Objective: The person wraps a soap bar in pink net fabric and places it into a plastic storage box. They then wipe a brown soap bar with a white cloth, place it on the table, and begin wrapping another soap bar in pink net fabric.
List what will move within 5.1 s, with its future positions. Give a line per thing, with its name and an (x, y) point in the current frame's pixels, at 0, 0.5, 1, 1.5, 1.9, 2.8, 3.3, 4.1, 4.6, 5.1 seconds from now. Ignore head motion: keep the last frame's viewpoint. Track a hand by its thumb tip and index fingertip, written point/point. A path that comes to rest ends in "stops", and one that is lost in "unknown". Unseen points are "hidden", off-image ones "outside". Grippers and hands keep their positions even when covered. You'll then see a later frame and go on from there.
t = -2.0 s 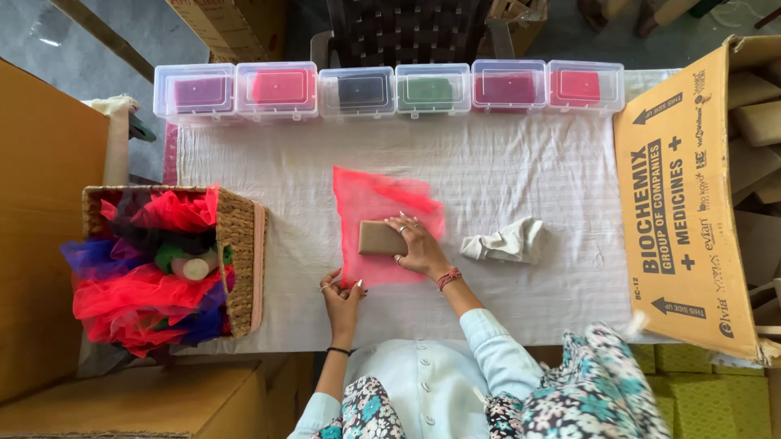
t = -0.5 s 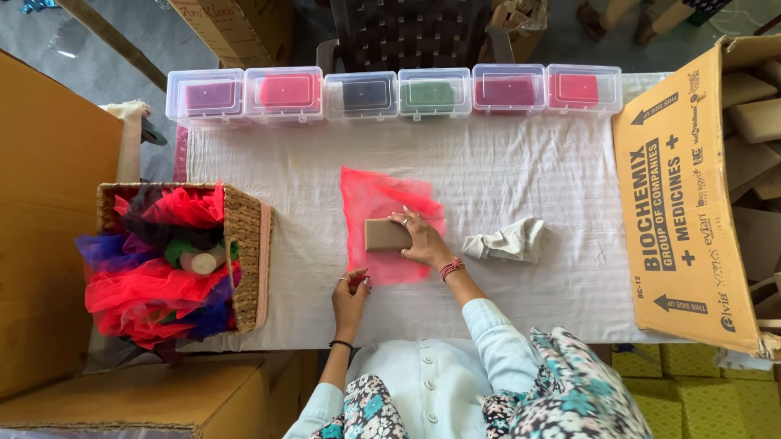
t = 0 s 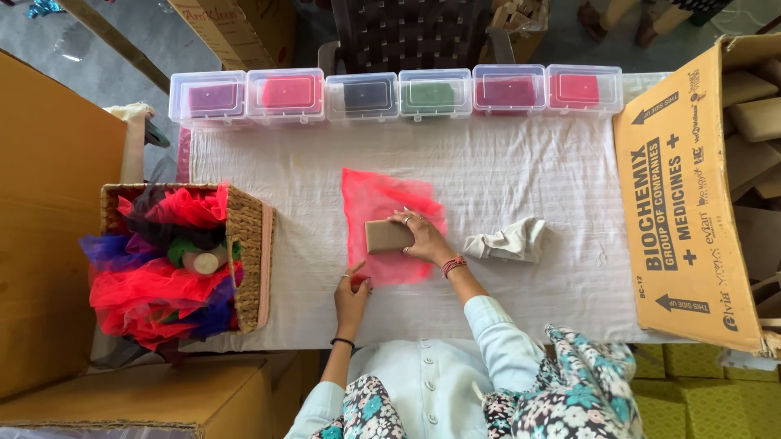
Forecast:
brown soap bar: (390, 235) (391, 235) (390, 233) (389, 235) (392, 235) (402, 251) stops
left hand: (368, 280)/(364, 262) (371, 279)/(366, 254) (371, 279)/(366, 253) (371, 279)/(367, 252) (369, 280)/(364, 263) (365, 285)/(363, 279) (359, 257)/(358, 256) (415, 261)/(400, 229) (405, 246)/(402, 236) (403, 243)/(400, 237)
right hand: (405, 251)/(390, 218) (405, 254)/(389, 217) (405, 250)/(391, 216) (406, 249)/(391, 218) (395, 256)/(398, 211) (422, 278)/(436, 266) (451, 248)/(447, 248) (453, 241)/(451, 246) (437, 236)/(443, 236) (430, 238)/(432, 240)

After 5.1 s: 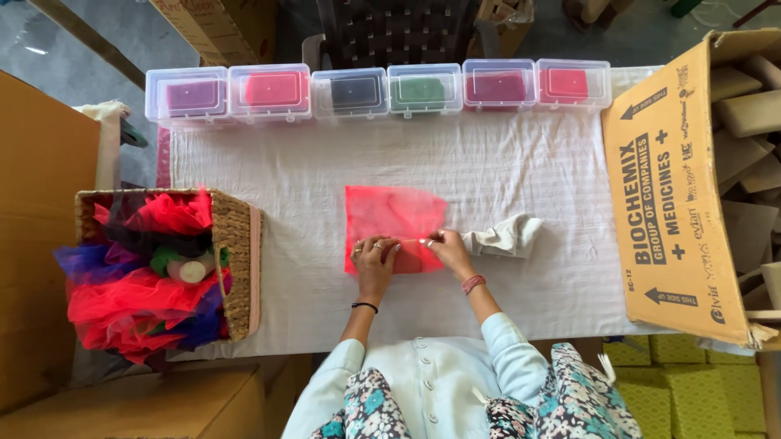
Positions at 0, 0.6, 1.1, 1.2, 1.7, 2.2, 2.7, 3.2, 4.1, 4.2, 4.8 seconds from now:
left hand: (398, 247)/(394, 241) (398, 246)/(394, 243) (399, 244)/(396, 243) (400, 243)/(396, 243) (403, 245)/(400, 242) (404, 242)/(399, 242) (404, 241)/(398, 240) (394, 237)/(394, 235) (368, 245)/(365, 232) (370, 244)/(369, 230) (387, 275)/(400, 256)
right hand: (424, 240)/(426, 242) (462, 226)/(464, 221) (453, 241)/(454, 235) (453, 242)/(452, 233) (420, 266)/(424, 243) (421, 256)/(426, 241) (409, 264)/(406, 254) (405, 278)/(401, 243) (402, 286)/(403, 255) stops

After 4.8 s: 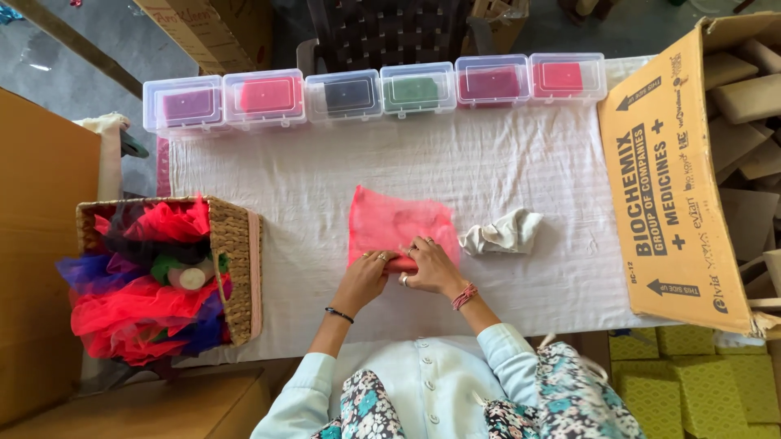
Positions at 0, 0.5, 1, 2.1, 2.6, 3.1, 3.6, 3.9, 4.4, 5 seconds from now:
brown soap bar: (395, 262) (401, 254) (401, 244) (398, 238) (397, 238) (402, 243) (400, 245) (399, 239) (398, 251) (391, 256)
pink net fabric: (400, 233) (400, 229) (404, 229) (399, 229) (402, 234) (408, 241) (405, 244) (403, 237) (397, 248) (384, 250)
left hand: (383, 273)/(394, 254) (385, 264)/(386, 246) (392, 243)/(376, 232) (401, 261)/(395, 223) (399, 259)/(382, 232) (373, 245)/(378, 242) (354, 277)/(343, 268) (401, 256)/(392, 246) (389, 250)/(397, 248) (379, 240)/(383, 225)
right hand: (403, 282)/(402, 250) (414, 266)/(413, 248) (412, 251)/(429, 236) (399, 205)/(402, 203) (407, 244)/(401, 237) (406, 251)/(403, 240) (405, 265)/(396, 244) (404, 255)/(398, 237) (404, 272)/(402, 251) (394, 280)/(394, 257)

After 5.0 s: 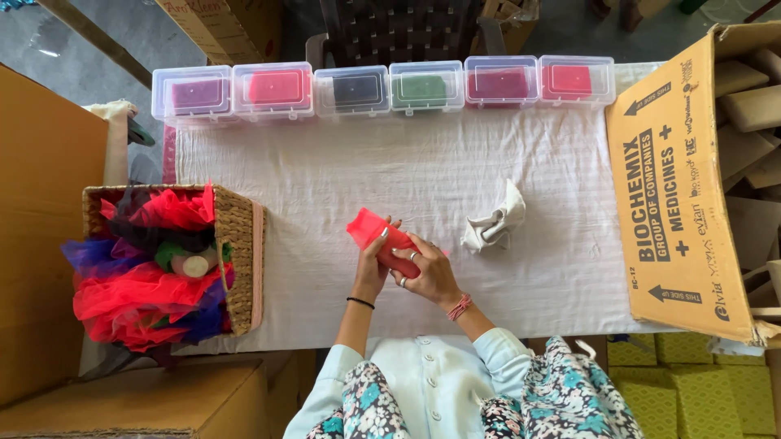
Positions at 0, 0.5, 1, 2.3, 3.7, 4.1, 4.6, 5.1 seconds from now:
brown soap bar: (395, 250) (395, 257) (402, 262) (404, 265) (404, 250) (407, 249) (407, 248) (406, 241)
pink net fabric: (388, 244) (390, 252) (401, 259) (407, 265) (415, 247) (410, 248) (410, 245) (407, 237)
left hand: (383, 234)/(388, 219) (366, 238)/(373, 229) (384, 254)/(390, 233) (397, 278)/(407, 231) (390, 254)/(392, 226) (399, 253)/(397, 225) (396, 255)/(394, 221) (401, 245)/(394, 206)
right hand: (397, 274)/(397, 251) (396, 276)/(394, 255) (398, 279)/(397, 259) (399, 282)/(408, 253) (425, 235)/(417, 224) (423, 253)/(412, 234) (413, 249)/(409, 241) (411, 250)/(404, 239)

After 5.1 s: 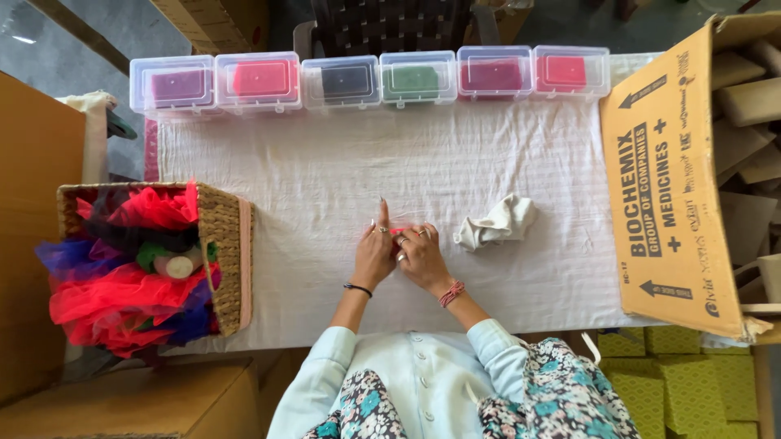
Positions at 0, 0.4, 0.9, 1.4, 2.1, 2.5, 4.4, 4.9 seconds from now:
brown soap bar: (398, 241) (397, 230) (400, 215) (418, 173) stops
pink net fabric: (398, 238) (397, 228) (400, 215) (418, 173) stops
white cloth: (497, 223) (497, 223) (497, 223) (497, 223) (497, 223) (501, 223) (500, 228) (387, 247)
left hand: (392, 244)/(385, 205) (393, 237)/(386, 183) (397, 222)/(372, 169) (381, 244)/(354, 219) (382, 246)/(358, 221) (365, 244)/(343, 222) unknown
right hand: (402, 251)/(396, 240) (408, 245)/(398, 236) (418, 229)/(406, 207) (425, 174)/(430, 163) (457, 182)/(472, 164) (467, 229)/(483, 203) (491, 233)/(493, 210) (398, 266)/(395, 242)

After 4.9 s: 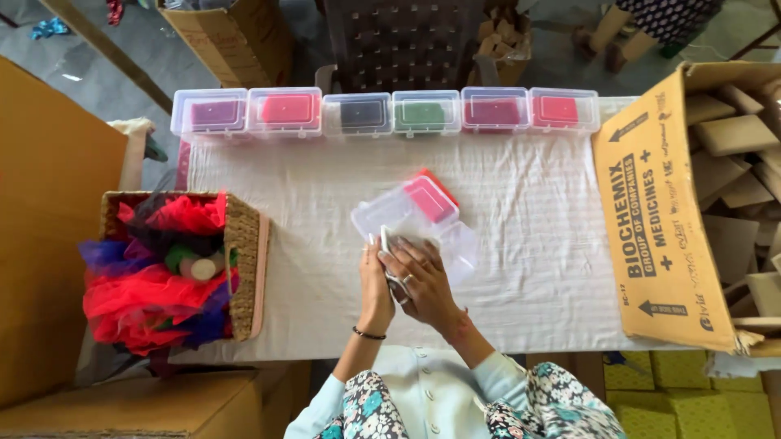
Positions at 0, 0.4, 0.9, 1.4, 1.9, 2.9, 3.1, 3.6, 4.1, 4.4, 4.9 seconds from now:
white cloth: (397, 260) (411, 243) (416, 237) (432, 227) (441, 229) (447, 224) (407, 225) (435, 213) (455, 231) (443, 250) (421, 272)
empty clear plastic box: (409, 229) (426, 230) (424, 238) (420, 258) (421, 259) (406, 216) (416, 227) (409, 230) (398, 227) (428, 216) (391, 220)
left hand: (369, 240)/(385, 236) (377, 240)/(394, 238) (375, 243)/(395, 244) (383, 248)/(399, 268) (392, 247)/(417, 245) (364, 237)/(382, 221) (371, 239)/(385, 226) (390, 241)/(400, 222) (363, 233)/(378, 218) (376, 237)/(367, 226) (352, 236)/(381, 226)
right hand: (407, 279)/(405, 256) (404, 270)/(397, 248) (406, 262)/(397, 232) (419, 247)/(414, 215) (433, 239)/(431, 211) (431, 247)/(443, 211) (405, 256)/(392, 220) (429, 227)/(424, 193) (454, 240)/(458, 216) (451, 239)/(448, 238) (426, 277)/(423, 265)

